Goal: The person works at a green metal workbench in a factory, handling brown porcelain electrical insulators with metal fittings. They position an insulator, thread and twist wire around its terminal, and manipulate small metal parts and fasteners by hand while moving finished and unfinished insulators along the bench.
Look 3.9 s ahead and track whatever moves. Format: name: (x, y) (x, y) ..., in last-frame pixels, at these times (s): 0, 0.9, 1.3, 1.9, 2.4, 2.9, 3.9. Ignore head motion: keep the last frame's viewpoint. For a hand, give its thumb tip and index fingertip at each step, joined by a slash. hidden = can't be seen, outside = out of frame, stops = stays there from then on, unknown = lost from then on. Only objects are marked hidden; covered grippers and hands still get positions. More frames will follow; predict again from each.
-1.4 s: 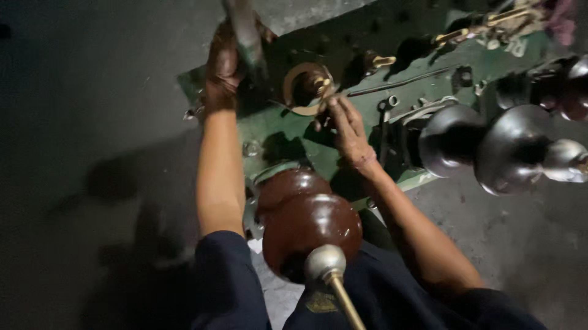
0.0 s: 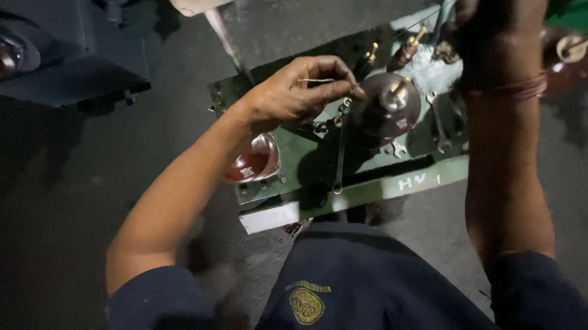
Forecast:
thin pale wire: (331, 81) (303, 58) (320, 80) (343, 119) (337, 127) (265, 133) (222, 159)
left hand: (349, 88)/(353, 90) (285, 73)/(300, 75) (312, 86)/(320, 98) (337, 121)/(338, 133) (333, 133)/(336, 145) (259, 145)/(270, 159) (208, 170)/(213, 173)
right hand: outside/(474, 16) (305, 83)/(312, 66) (351, 40)/(351, 41) (494, 23)/(467, 46) (340, 75)/(350, 91) (331, 89)/(336, 118) (370, 120)/(364, 124)

